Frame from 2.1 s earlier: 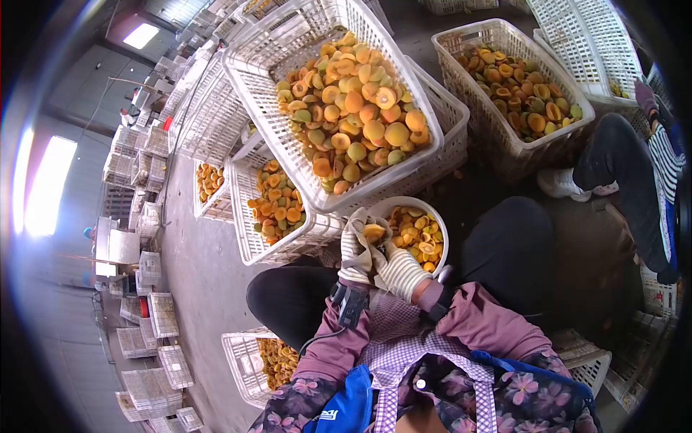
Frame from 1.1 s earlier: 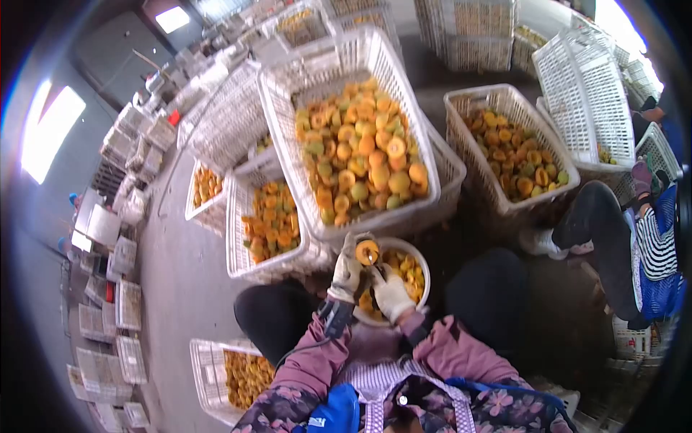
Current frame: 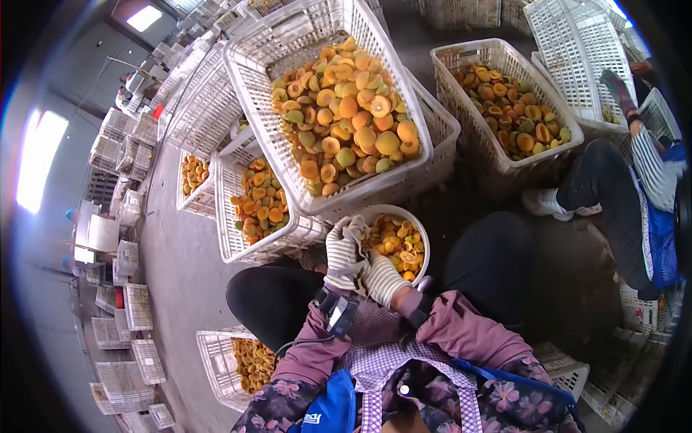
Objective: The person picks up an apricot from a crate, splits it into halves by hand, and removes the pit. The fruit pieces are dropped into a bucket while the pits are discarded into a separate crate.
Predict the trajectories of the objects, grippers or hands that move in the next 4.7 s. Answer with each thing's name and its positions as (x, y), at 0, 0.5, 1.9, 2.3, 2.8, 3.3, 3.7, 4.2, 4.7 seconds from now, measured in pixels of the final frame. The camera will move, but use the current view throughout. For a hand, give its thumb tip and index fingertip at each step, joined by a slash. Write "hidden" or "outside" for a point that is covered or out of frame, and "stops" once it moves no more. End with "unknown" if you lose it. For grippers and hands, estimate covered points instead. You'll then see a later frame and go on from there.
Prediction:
small metal pitting knife: (361, 257) (358, 260) (366, 234) (366, 235) (365, 237) (364, 239) (366, 235) (384, 224) hidden
orange apricot half: hidden hidden hidden (353, 224) (348, 251) hidden hidden hidden hidden
left hand: (352, 220)/(351, 216) (368, 231)/(369, 237) (267, 183)/(267, 176) (335, 209)/(352, 210) (342, 218)/(354, 240) (333, 173)/(327, 157) (348, 195)/(351, 185) (354, 233)/(345, 214) (347, 223)/(361, 227)
right hand: (360, 265)/(363, 260) (356, 261)/(351, 274) (364, 238)/(361, 255) (357, 248)/(364, 241) (347, 264)/(347, 272) (367, 242)/(361, 257) (367, 236)/(366, 235) (373, 238)/(375, 234) (361, 254)/(370, 250)

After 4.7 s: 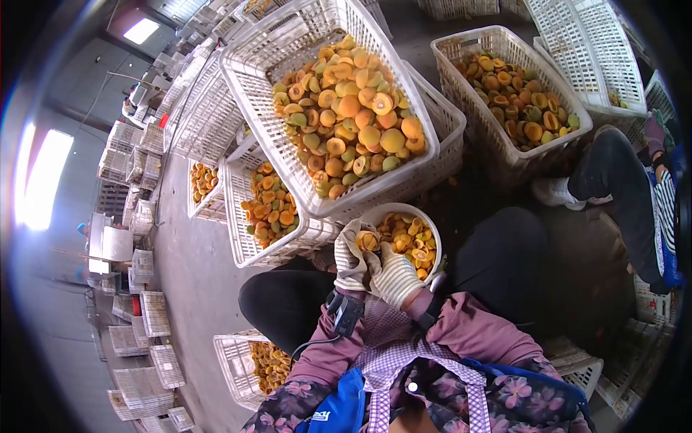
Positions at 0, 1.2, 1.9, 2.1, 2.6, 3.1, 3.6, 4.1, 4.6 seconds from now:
small metal pitting knife: hidden (373, 254) (375, 243) (374, 244) (372, 245) (369, 246) (377, 236) hidden hidden
orange apricot half: (367, 240) (275, 201) hidden hidden hidden hidden hidden hidden hidden
yellow-orange apricot half: hidden hidden hidden hidden hidden hidden (368, 223) (366, 239) (367, 242)
left hand: (353, 225)/(368, 229) (318, 204)/(304, 186) (344, 219)/(357, 214) (355, 230)/(362, 221) (361, 227)/(368, 229) (338, 182)/(328, 177) (356, 213)/(364, 205) (358, 233)/(365, 224) (350, 223)/(366, 231)
right hand: (369, 256)/(379, 251) (368, 259)/(364, 280) (366, 252)/(373, 246) (371, 254)/(381, 244) (366, 265)/(368, 261) (368, 248)/(365, 269) (369, 245)/(374, 239) (369, 255)/(367, 260) (368, 255)/(368, 255)

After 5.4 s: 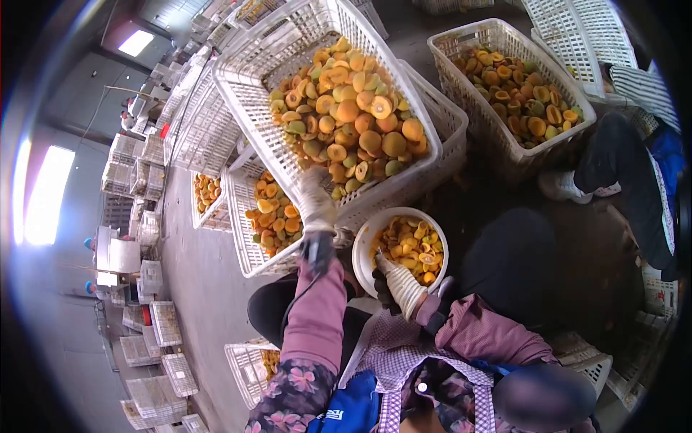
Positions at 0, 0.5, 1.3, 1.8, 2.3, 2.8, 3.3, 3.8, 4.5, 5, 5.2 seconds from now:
small metal pitting knife: (378, 252) (380, 240) (380, 246) (374, 246) (384, 247) hidden hidden hidden hidden (370, 276) (379, 249)
yellow-orange apricot half: hidden hidden hidden hidden (372, 235) (378, 239) (373, 246) (367, 259) (378, 254) (304, 225) hidden
left hand: (302, 185)/(311, 173) (352, 213)/(368, 209) (336, 183)/(329, 170) (360, 187)/(350, 179) (352, 225)/(366, 221) (354, 226)/(379, 228) (353, 237)/(374, 233) (347, 244)/(364, 249) (368, 245)/(377, 250) (296, 222)/(320, 203) (364, 173)/(365, 173)
right hand: (379, 258)/(377, 276) (371, 253)/(377, 243) (383, 250)/(375, 271) (374, 248)/(370, 268) (377, 252)/(381, 246) (380, 255)/(382, 250) (378, 258)/(372, 258) (368, 274)/(368, 267) (375, 272)/(377, 268) (371, 277)/(370, 297) (382, 251)/(377, 273)

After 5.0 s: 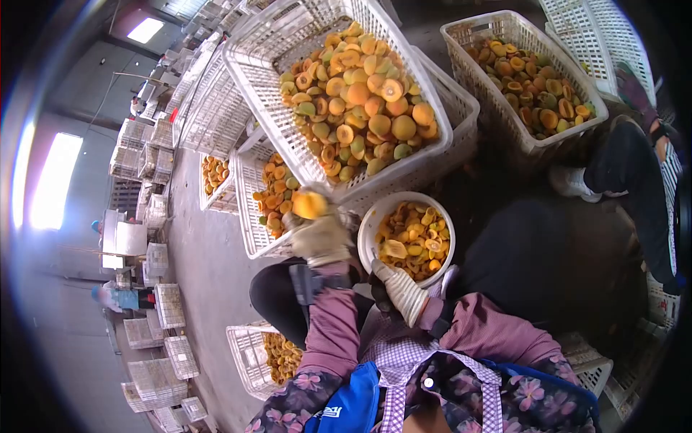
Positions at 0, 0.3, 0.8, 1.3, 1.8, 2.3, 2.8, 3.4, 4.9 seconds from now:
small metal pitting knife: (374, 258) (385, 232) (392, 232) (387, 239) (387, 239) (384, 235) (383, 231) (387, 231) (392, 221)
green apricot half: hidden hidden (383, 220) (378, 227) (377, 230) (375, 246) hidden hidden hidden
left hand: (302, 201)/(326, 183) (373, 155)/(374, 156) (369, 210)/(376, 200) (359, 209)/(378, 213) (358, 212)/(377, 216) (364, 225)/(379, 236) (356, 177)/(351, 166) (365, 206)/(375, 205) (339, 172)/(342, 170)
right hand: (375, 259)/(373, 280) (388, 233)/(382, 256) (383, 237)/(392, 232) (383, 247)/(384, 238) (381, 247)/(384, 234) (371, 263)/(370, 264) (382, 236)/(379, 256) (380, 240)/(384, 232) (390, 227)/(381, 235)

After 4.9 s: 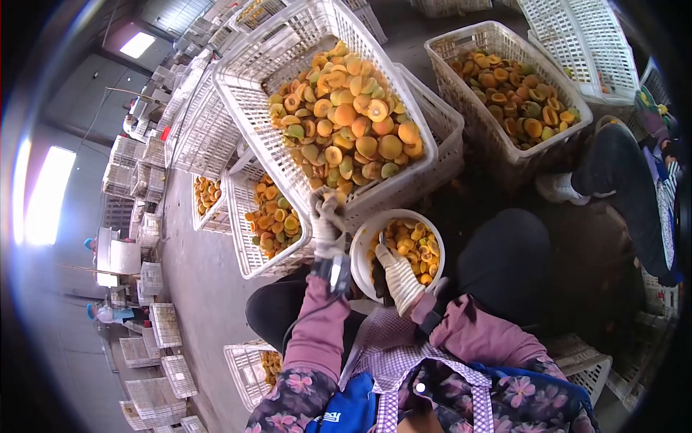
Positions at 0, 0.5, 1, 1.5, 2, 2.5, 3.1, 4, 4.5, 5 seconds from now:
small metal pitting knife: (382, 239) (378, 243) (375, 247) (372, 251) hidden hidden hidden hidden (373, 248) (376, 245)
yellow-orange apricot half: hidden hidden hidden hidden hidden (372, 231) (368, 244) (359, 267) hidden hidden
left hand: (329, 194)/(331, 192) (358, 234)/(368, 228) (351, 235)/(369, 246) (329, 188)/(330, 181) (344, 187)/(343, 186) (360, 227)/(369, 219) (350, 234)/(370, 232) (355, 257)/(368, 249) (342, 173)/(339, 160) (354, 227)/(363, 221)
right hand: (379, 245)/(371, 254) (369, 265)/(375, 256) (366, 278)/(371, 271) (374, 256)/(369, 276) (368, 252)/(364, 270) (374, 244)/(369, 237) (374, 259)/(380, 240) (357, 282)/(363, 297) (372, 252)/(370, 270) (374, 250)/(370, 251)

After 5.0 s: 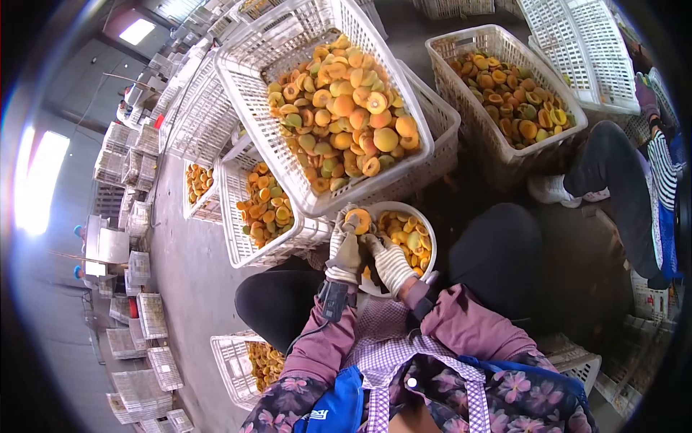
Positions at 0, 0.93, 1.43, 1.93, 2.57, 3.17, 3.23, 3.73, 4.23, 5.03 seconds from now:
small metal pitting knife: (370, 235) (367, 256) (441, 191) (378, 248) (348, 256) (371, 228) (371, 234) (369, 235) (367, 235) (383, 221)
orange apricot half: (358, 221) (285, 209) hidden hidden hidden hidden hidden hidden hidden hidden
yellow-green apricot half: hidden hidden hidden (367, 237) (306, 211) hidden hidden hidden hidden hidden
orange apricot half: hidden hidden hidden hidden hidden (356, 211) (364, 223) (364, 248) hidden hidden
left hand: (349, 215)/(357, 211) (299, 220)/(297, 223) (414, 271)/(416, 265) (350, 221)/(364, 223) (309, 222)/(308, 221) (357, 205)/(362, 200) (358, 214)/(367, 212) (362, 229)/(371, 241) (348, 176)/(345, 169) (361, 193)/(357, 176)
right hand: (368, 240)/(363, 240) (367, 257)/(365, 277) (442, 194)/(428, 213) (366, 254)/(374, 246) (363, 261)/(363, 281) (367, 236)/(366, 236) (364, 241)/(367, 237) (356, 263)/(357, 270) (367, 240)/(365, 259) (378, 230)/(373, 231)

